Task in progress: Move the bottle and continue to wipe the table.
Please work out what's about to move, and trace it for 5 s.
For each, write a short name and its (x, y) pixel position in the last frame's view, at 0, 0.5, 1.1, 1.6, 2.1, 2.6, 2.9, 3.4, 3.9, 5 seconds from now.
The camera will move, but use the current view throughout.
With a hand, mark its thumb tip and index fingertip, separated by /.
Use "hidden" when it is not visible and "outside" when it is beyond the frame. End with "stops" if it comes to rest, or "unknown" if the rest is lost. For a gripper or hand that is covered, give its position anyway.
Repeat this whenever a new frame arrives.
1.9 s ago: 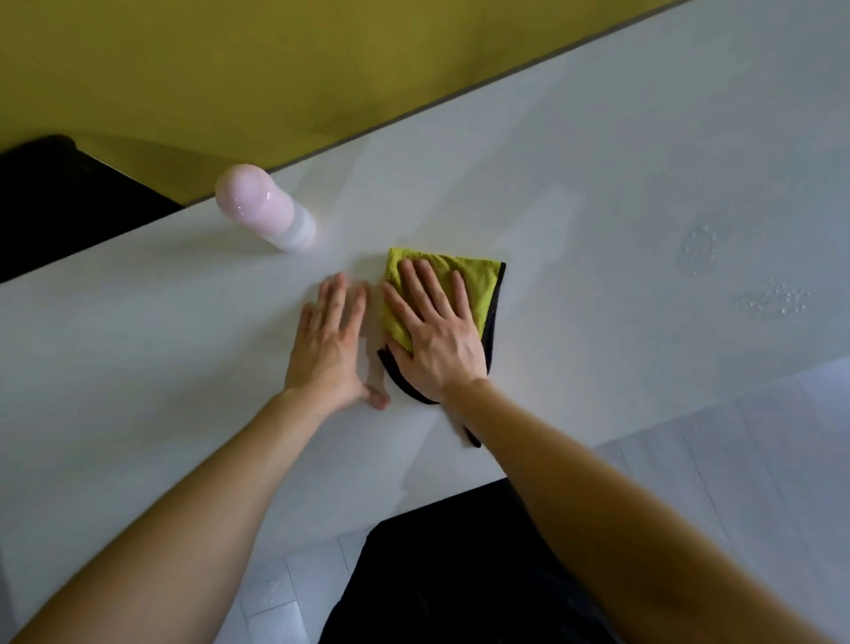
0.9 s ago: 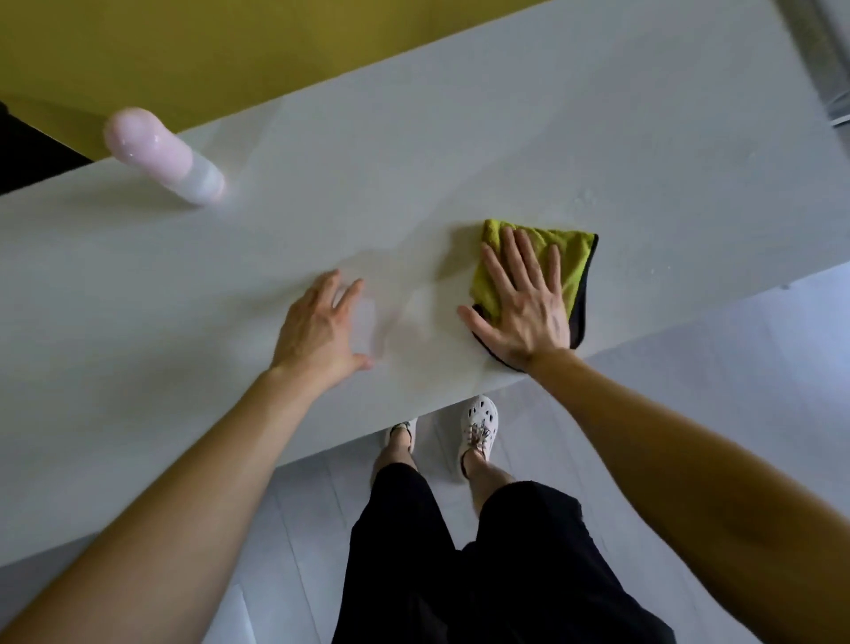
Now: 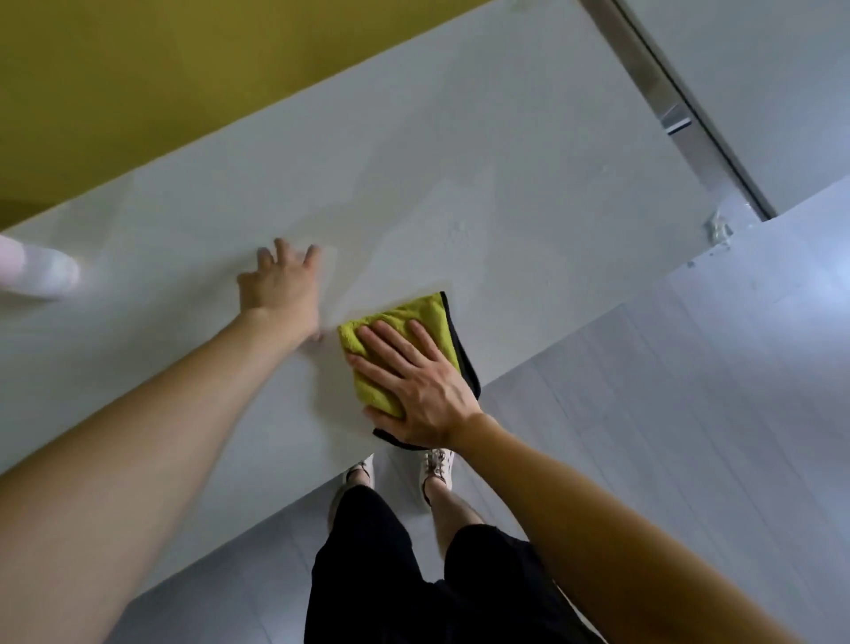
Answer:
yellow cleaning cloth with black trim: (409, 365) (504, 242) (474, 144) (429, 141) (401, 152) (377, 147) (344, 127) (401, 99) (453, 62) (477, 106)
left hand: (322, 340)/(308, 247) (360, 317)/(336, 192) (363, 310)/(338, 184) (356, 294)/(320, 187) (299, 199)/(281, 152) (287, 201)/(267, 158) (285, 202)/(265, 163) (291, 201)/(265, 159) (301, 198)/(268, 157) (342, 300)/(321, 265)
right hand: (367, 403)/(357, 346) (445, 249)/(469, 196) (419, 149)/(438, 93) (381, 150)/(385, 95) (352, 159)/(351, 109) (341, 160)/(326, 117) (302, 144)/(296, 92) (351, 108)/(359, 53) (399, 72)/(404, 21) (435, 131)/(428, 80)

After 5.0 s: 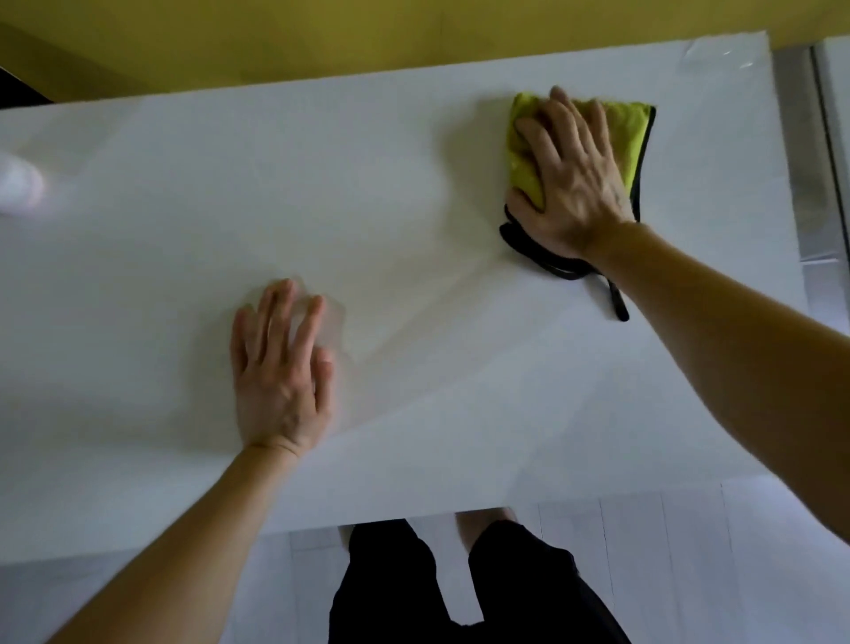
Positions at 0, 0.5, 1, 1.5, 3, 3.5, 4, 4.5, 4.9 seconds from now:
yellow cleaning cloth with black trim: (579, 175) (534, 281) (359, 451) (604, 443) (612, 364) (627, 266) (622, 182) (670, 149) (707, 105)
left hand: (318, 344)/(311, 294) (317, 343)/(310, 293) (285, 348)/(299, 303) (376, 374)/(379, 332) (521, 272)/(525, 223) (518, 273)/(517, 216) (491, 164)/(496, 131) (503, 131)/(502, 77) (498, 129)/(504, 80)
right hand: (514, 185)/(533, 118) (475, 290)/(484, 223) (288, 470)/(301, 391) (526, 419)/(587, 365) (561, 404)/(548, 330) (570, 269)/(581, 203) (557, 172)/(598, 101) (602, 136)/(648, 70) (648, 100)/(673, 32)

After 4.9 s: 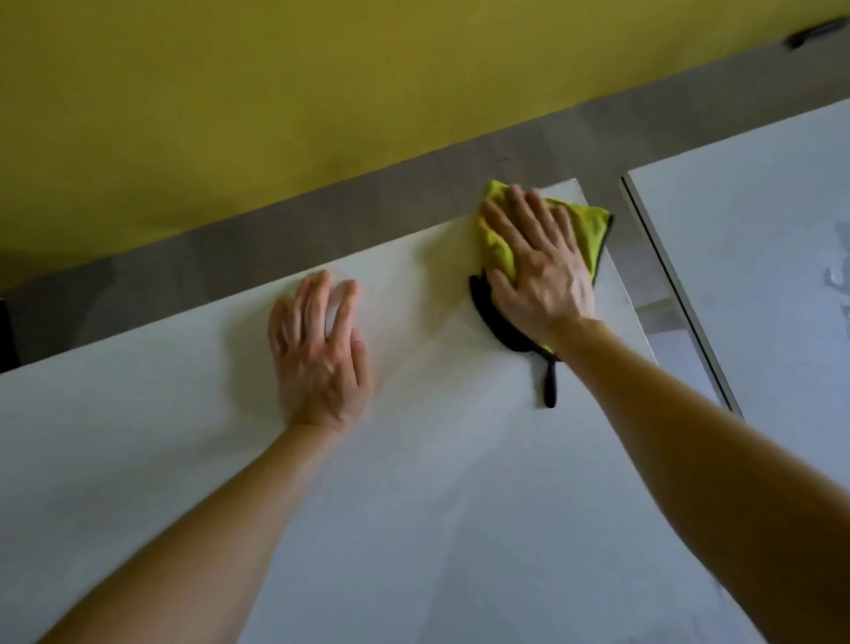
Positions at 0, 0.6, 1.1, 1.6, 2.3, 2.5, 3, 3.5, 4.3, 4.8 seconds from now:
yellow cleaning cloth with black trim: (539, 259) (547, 245) (522, 254) (574, 357) (592, 339) (608, 368) (609, 413) (674, 565) (645, 636) (762, 429)
left hand: (351, 324)/(346, 277) (348, 323)/(337, 277) (346, 324)/(327, 277) (429, 365)/(417, 305) (496, 372)/(490, 323) (496, 372)/(494, 324) (536, 453)/(529, 379) (561, 567)/(612, 426) (556, 569)/(611, 428) (575, 465)/(575, 405)
right hand: (486, 263)/(491, 199) (489, 247)/(503, 184) (467, 258)/(467, 196) (509, 347)/(539, 281) (543, 320)/(582, 264) (558, 353)/(598, 299) (557, 396)/(598, 339) (607, 535)/(683, 504) outside/(643, 597) (709, 449)/(737, 393)

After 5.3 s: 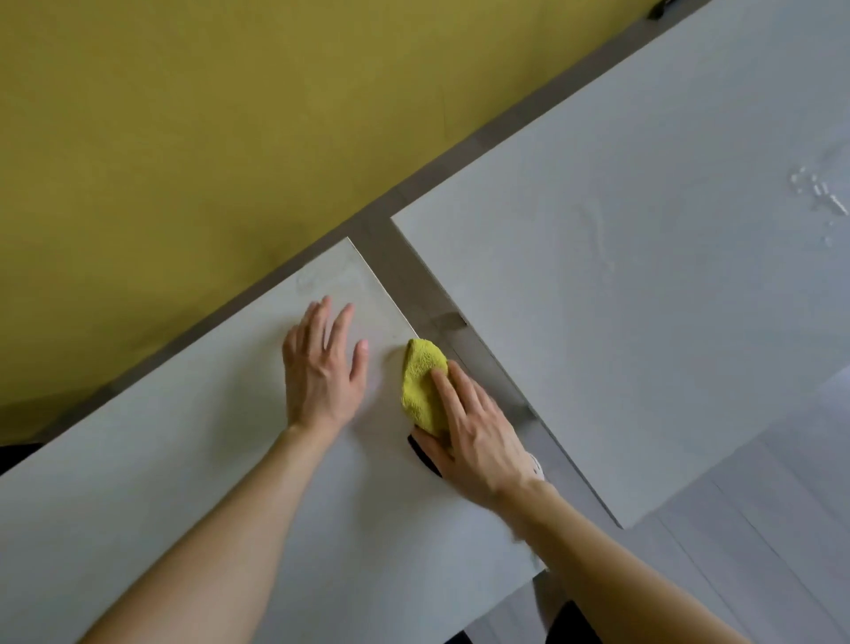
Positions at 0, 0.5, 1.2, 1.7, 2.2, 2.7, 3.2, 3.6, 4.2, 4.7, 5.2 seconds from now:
yellow cleaning cloth with black trim: (429, 393) (350, 269) (395, 335) (391, 338) (400, 346) (442, 407) (457, 431) (423, 369) (440, 392) (505, 482) (524, 503)
left hand: (359, 339)/(345, 307) (361, 337)/(327, 305) (342, 335)/(328, 302) (341, 337)/(317, 305) (344, 337)/(317, 304) (345, 338)/(317, 305) (347, 339)/(335, 313) (431, 475)/(411, 434) stops
right hand: (417, 429)/(440, 371) (343, 278)/(363, 239) (389, 337)/(396, 293) (385, 324)/(388, 283) (397, 327)/(394, 289) (439, 397)/(434, 352) (446, 417)/(449, 371) (413, 360)/(419, 320) (432, 378)/(433, 342) (490, 457)/(488, 420) (512, 478)/(511, 456)

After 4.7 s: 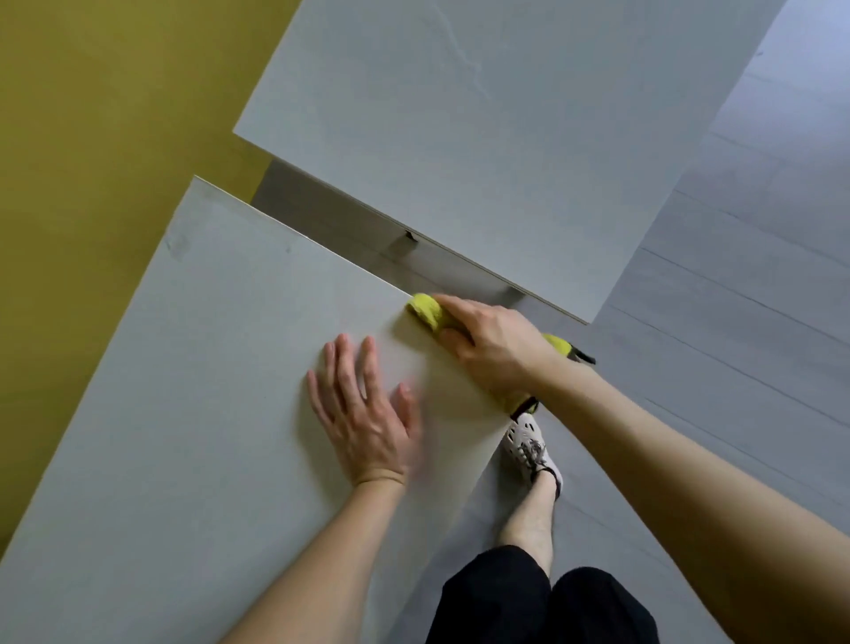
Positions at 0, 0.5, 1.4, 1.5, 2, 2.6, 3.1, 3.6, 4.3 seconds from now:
yellow cleaning cloth with black trim: (465, 340) (493, 352) (505, 401) (482, 439) (507, 408) (506, 408) (491, 417) (384, 622) (396, 591)
left hand: (397, 376)/(360, 341) (397, 373)/(361, 337) (443, 404)/(454, 361) (442, 403)/(453, 360) (444, 409)/(453, 364) (443, 406)/(453, 362) (437, 411)/(454, 358) (388, 518)/(413, 472) (329, 626)/(336, 578)
right hand: (438, 322)/(425, 290) (468, 332)/(464, 315) (500, 412)/(543, 370) (471, 450)/(515, 412) (497, 413)/(545, 375) (496, 414)/(542, 369) (481, 430)/(529, 381) (366, 628)/(417, 588) (381, 602)/(427, 560)

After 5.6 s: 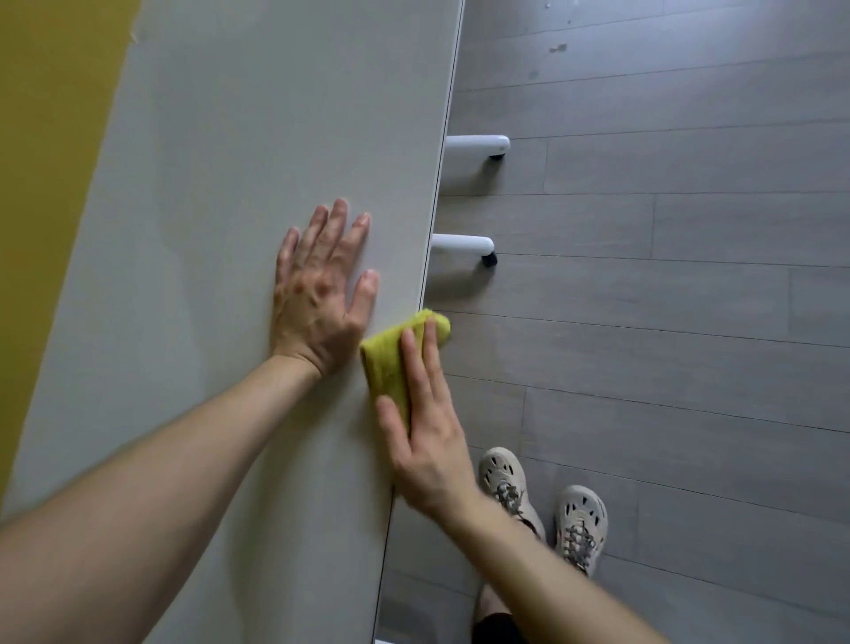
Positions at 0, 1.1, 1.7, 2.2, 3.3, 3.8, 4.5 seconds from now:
yellow cleaning cloth with black trim: (402, 372) (406, 314) (399, 366) outside (387, 464) outside outside
left hand: (369, 270)/(358, 211) (327, 502)/(325, 444) (332, 500)/(328, 442) (330, 499)/(330, 441) (319, 508)/(329, 446) outside outside
right hand: (379, 397)/(405, 326) (398, 320)/(420, 259) (389, 373)/(422, 310) outside/(364, 623) (369, 476)/(401, 411) outside outside

